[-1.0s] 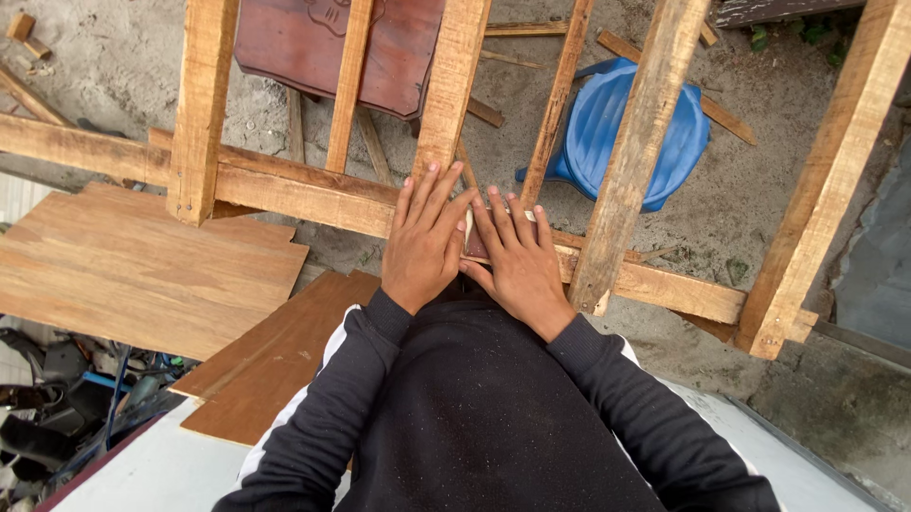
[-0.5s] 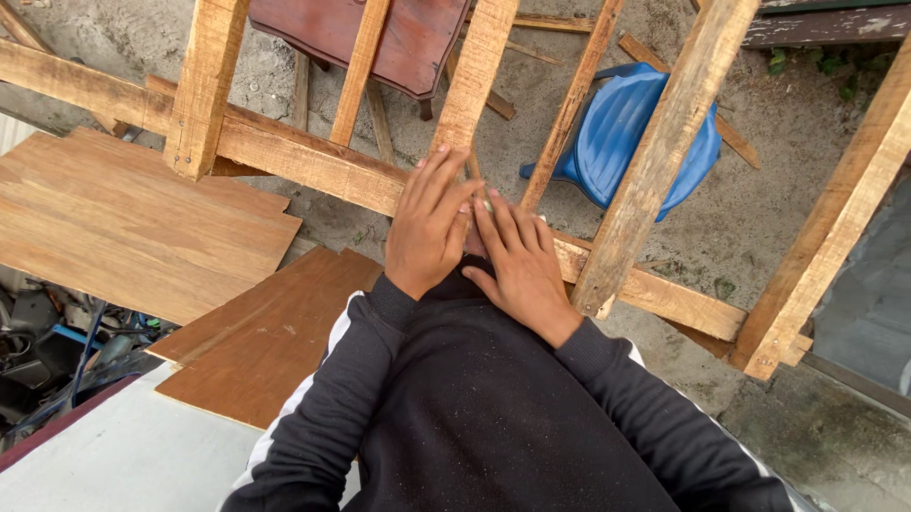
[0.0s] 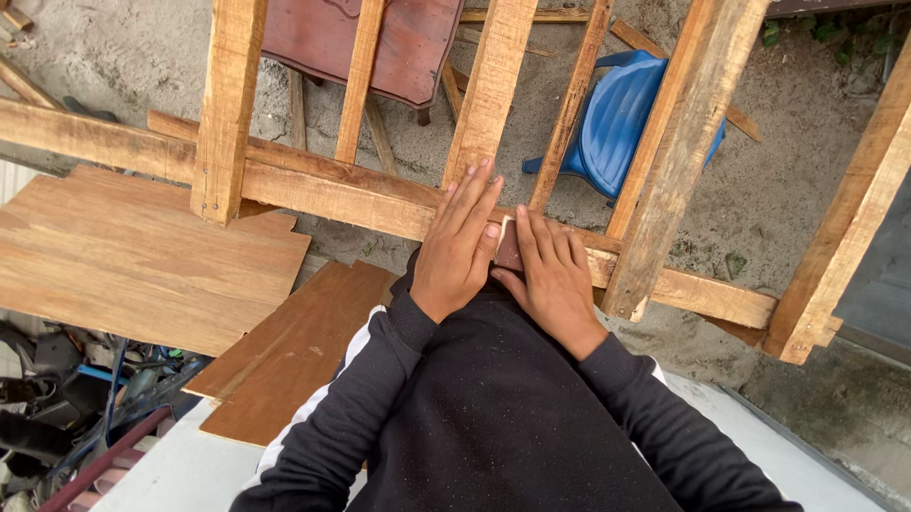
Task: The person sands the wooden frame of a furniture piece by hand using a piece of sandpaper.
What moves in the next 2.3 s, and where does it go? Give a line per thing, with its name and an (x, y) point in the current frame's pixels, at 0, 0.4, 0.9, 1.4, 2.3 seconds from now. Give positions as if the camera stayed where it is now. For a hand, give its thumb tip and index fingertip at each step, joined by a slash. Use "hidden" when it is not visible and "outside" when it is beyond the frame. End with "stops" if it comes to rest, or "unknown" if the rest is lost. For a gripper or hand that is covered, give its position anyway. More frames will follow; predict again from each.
small reddish-brown piece of sandpaper: (522, 247) (524, 245) (521, 251) (549, 249) (574, 261)
left hand: (494, 225)/(498, 178) (490, 221)/(509, 195) (491, 224)/(511, 203) (488, 239)/(512, 219) (494, 244)/(518, 228)
right hand: (493, 274)/(524, 209) (491, 277)/(513, 213) (487, 279)/(509, 219) (504, 263)/(529, 213) (523, 235)/(539, 208)

